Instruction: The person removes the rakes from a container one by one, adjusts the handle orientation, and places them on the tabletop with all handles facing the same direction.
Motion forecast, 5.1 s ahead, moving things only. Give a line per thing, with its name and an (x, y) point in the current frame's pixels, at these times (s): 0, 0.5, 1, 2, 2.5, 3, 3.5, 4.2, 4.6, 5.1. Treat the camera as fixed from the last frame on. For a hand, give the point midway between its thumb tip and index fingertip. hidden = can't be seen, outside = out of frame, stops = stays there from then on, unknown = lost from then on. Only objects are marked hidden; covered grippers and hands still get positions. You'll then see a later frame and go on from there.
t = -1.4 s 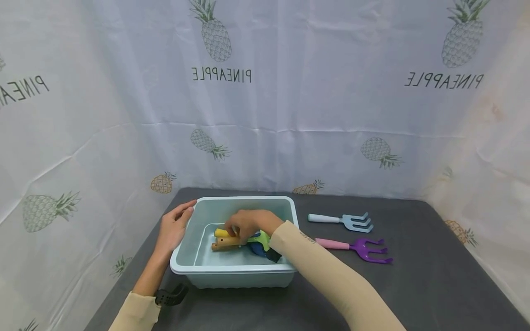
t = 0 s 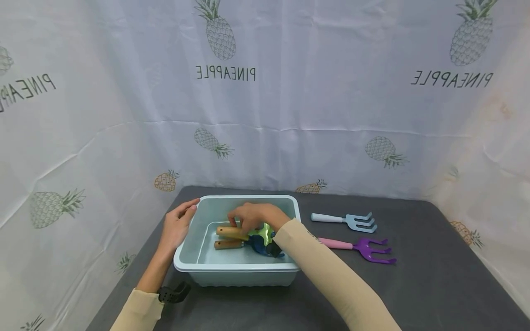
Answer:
green rake with wooden handle: (248, 236) (248, 235) (248, 234) (251, 227) (255, 216) (266, 205) (307, 202) (355, 226) (361, 243) (362, 264)
right hand: (237, 234) (234, 234) (229, 232) (232, 223) (235, 212) (246, 203) (281, 200) (333, 220) (339, 237) (343, 258)

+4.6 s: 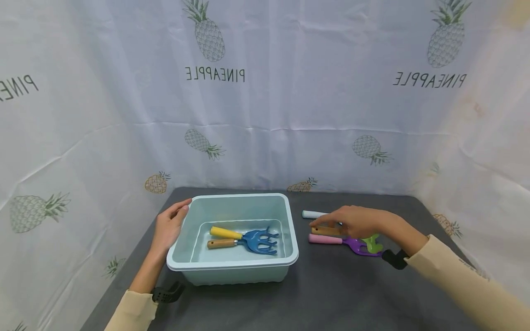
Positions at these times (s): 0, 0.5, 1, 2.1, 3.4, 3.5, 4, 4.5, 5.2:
green rake with wooden handle: (348, 236) (349, 257) (350, 269) stops
right hand: (327, 232) (332, 252) (334, 264) (333, 267) (301, 219) (294, 216) (266, 210) (240, 211) (223, 217)

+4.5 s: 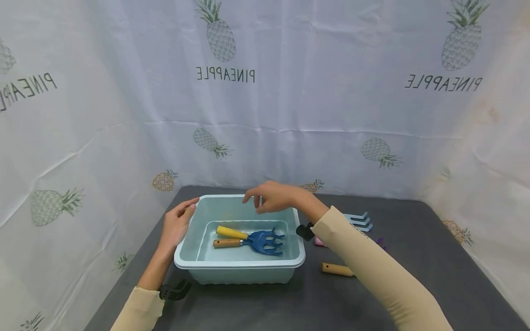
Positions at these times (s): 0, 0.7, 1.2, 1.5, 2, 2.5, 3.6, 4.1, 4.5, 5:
right hand: (248, 211) (230, 217) (231, 226) (228, 229) (228, 233) (232, 236) stops

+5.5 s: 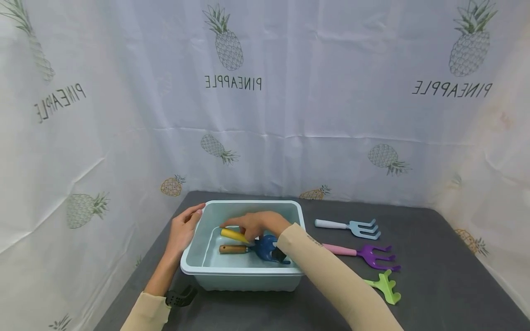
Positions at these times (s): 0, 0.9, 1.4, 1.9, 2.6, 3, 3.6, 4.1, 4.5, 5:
blue rake with yellow handle: (253, 242) (254, 222) (278, 211) (321, 215) (364, 223) (387, 228) (413, 227) (424, 237) (424, 239) (419, 238)
right hand: (234, 235) (228, 217) (250, 205) (287, 203) (334, 208) (359, 216) (393, 221) (406, 234) (407, 238) (406, 239)

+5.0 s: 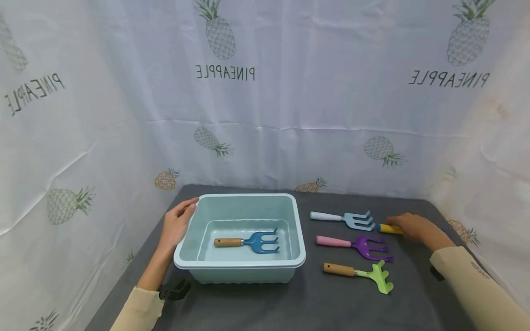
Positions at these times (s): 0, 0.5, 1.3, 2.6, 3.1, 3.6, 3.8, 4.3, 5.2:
right hand: (400, 231) (402, 229) (385, 204) (318, 189) (302, 192) (290, 193) (283, 196) (269, 204) (239, 217)

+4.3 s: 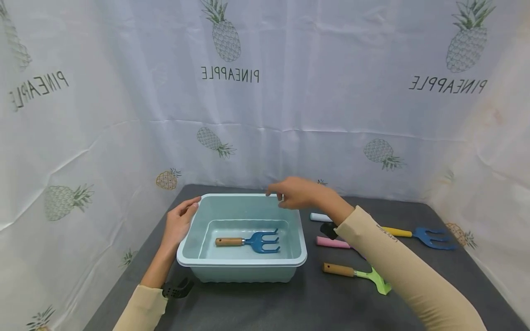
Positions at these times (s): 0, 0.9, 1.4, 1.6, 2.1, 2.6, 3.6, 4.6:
right hand: (272, 204) (242, 217) (237, 224) (234, 227) (229, 230) (232, 236) (235, 243) (233, 243)

